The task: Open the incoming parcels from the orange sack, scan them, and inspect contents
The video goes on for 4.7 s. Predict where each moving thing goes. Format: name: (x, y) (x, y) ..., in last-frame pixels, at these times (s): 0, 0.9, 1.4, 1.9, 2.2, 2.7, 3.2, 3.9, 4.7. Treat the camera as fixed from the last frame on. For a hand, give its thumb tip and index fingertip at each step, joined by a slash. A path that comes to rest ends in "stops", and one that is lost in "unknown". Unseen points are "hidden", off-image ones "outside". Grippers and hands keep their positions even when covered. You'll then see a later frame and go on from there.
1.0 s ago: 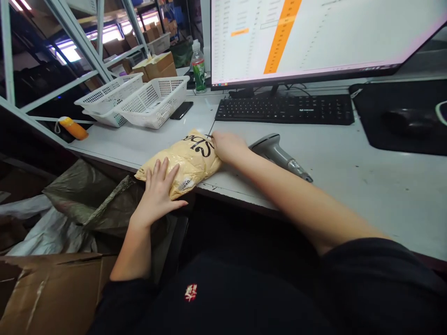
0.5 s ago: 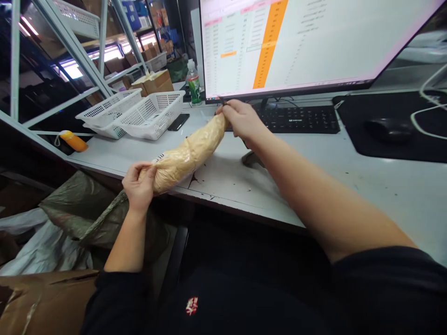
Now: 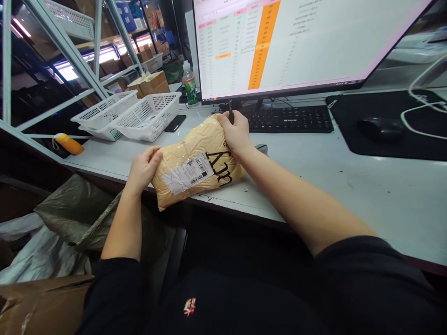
yellow padded mailer: (196, 163) (189, 162) (183, 164) (184, 167) (182, 169) (185, 174) (189, 174) stops
slim black knife: (231, 113) (238, 130) (246, 138) (255, 147) (285, 137) (305, 152) (326, 169) stops
left hand: (162, 154)/(162, 152) (168, 184)/(173, 177) (175, 187)/(182, 182) (178, 191)/(184, 194) (179, 194)/(184, 185) (187, 176)/(185, 173) (188, 174)/(197, 167) (184, 172)/(192, 166) (196, 171)/(198, 162)
right hand: (218, 112)/(219, 120) (226, 137)/(225, 134) (216, 170)/(207, 172) (220, 161)/(219, 171) (253, 144)/(253, 150) (272, 143)/(270, 146) (201, 182)/(201, 180) (191, 199)/(194, 187) (186, 194)/(192, 180)

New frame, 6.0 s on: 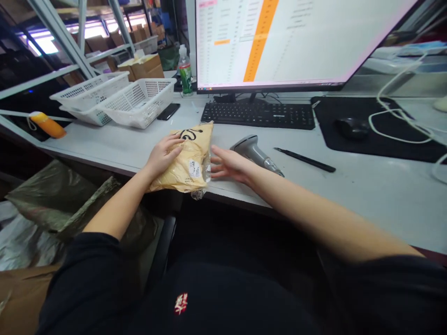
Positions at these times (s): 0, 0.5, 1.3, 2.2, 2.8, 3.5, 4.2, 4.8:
yellow padded mailer: (184, 160) (175, 148) (195, 160) (197, 172) (208, 171) (211, 188) (193, 187) (196, 180)
left hand: (182, 149)/(185, 142) (183, 119)/(157, 77) (161, 110)/(152, 128) (157, 135)/(135, 110) (202, 156)/(187, 147) (205, 170)/(201, 170) (195, 161)/(183, 163) (190, 148)/(178, 160)

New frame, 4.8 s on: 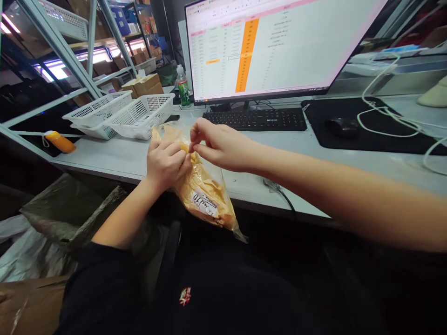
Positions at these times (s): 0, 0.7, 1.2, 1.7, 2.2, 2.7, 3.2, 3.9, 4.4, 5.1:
yellow padded mailer: (197, 181) (192, 186) (188, 189) (192, 177) (199, 181) (195, 168) (201, 137) (186, 138) (196, 135) (193, 139)
slim black knife: hidden hidden hidden (287, 162) (287, 162) (287, 162) (290, 158) (293, 155) (238, 138) (248, 124)
left hand: (190, 153)/(180, 165) (174, 160)/(166, 172) (177, 194)/(192, 180) (199, 189)/(209, 198) (177, 185)/(170, 192) (185, 168)/(181, 174) (207, 153)/(201, 131) (182, 147)/(177, 147) (186, 143)/(184, 141) (183, 149)/(182, 148)
right hand: (197, 150)/(188, 145) (205, 169)/(209, 170) (214, 180)/(194, 180) (208, 217)/(222, 219) (237, 183)/(224, 186) (209, 192)/(207, 164) (198, 115)/(210, 132) (288, 155)/(293, 157) (252, 142)/(236, 133) (270, 126)/(242, 124)

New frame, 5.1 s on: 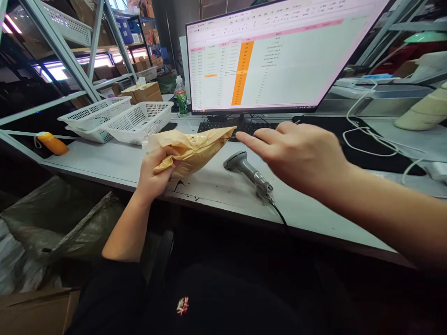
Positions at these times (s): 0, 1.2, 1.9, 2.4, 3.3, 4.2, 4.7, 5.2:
yellow padded mailer: (189, 151) (198, 140) (189, 157) (168, 155) (183, 172) (191, 171) (191, 170) (195, 167)
slim black knife: (241, 140) hidden hidden (285, 177) hidden (292, 165) (259, 157) (253, 157)
left hand: (178, 160)/(177, 158) (188, 172)/(200, 163) (149, 172)/(145, 169) (133, 154)/(129, 135) (201, 171)/(194, 177) (225, 172)/(215, 172) (222, 173)/(214, 174) (222, 153)/(212, 158)
right hand: (262, 144)/(236, 139) (211, 102)/(213, 111) (188, 86)/(186, 101) (160, 189)/(147, 164) (225, 160)/(215, 145) (281, 168)/(274, 164) (243, 163)/(242, 170) (235, 165)/(235, 152)

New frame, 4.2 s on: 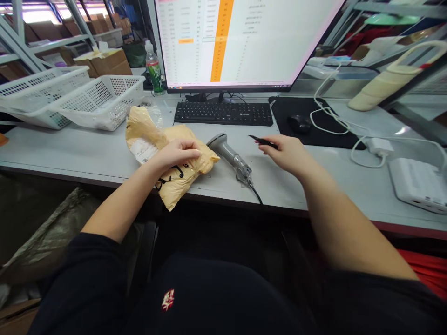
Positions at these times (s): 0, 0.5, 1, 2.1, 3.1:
yellow padded mailer: (168, 156) (167, 156) (172, 152) (159, 157) (115, 159)
slim black knife: (269, 143) (239, 136) (233, 137) (263, 122) (280, 152)
left hand: (205, 156)/(194, 156) (202, 156)/(194, 158) (200, 133)/(190, 141) (169, 136)/(161, 139) outside/(39, 160)
right hand: (259, 147)/(252, 143) (223, 144)/(222, 152) (214, 147)/(214, 132) (211, 144)/(199, 152) (267, 150)/(264, 147)

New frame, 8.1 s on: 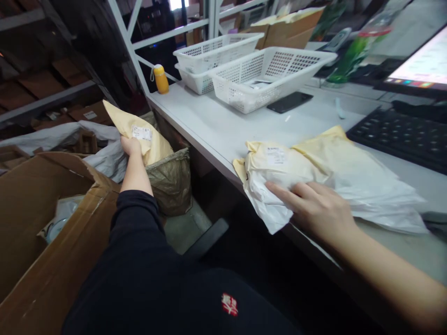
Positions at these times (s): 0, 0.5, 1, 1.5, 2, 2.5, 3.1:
yellow and white plastic pouch with barcode label: (293, 167) (293, 167) (305, 179) (324, 148) (303, 121) (299, 98) (261, 132)
yellow and white plastic pouch with black lettering: (360, 186) (360, 186) (360, 186) (360, 186) (360, 186) (360, 186) (293, 193)
left hand: (132, 139)/(127, 134) (252, 157)/(254, 130) (296, 151)/(291, 142) (316, 108)/(313, 105) (297, 121)/(306, 113) (291, 118)/(291, 104) (248, 211)/(269, 196)
right hand: (294, 193)/(268, 185) (275, 197)/(258, 183) (312, 221)/(299, 214) outside outside outside outside

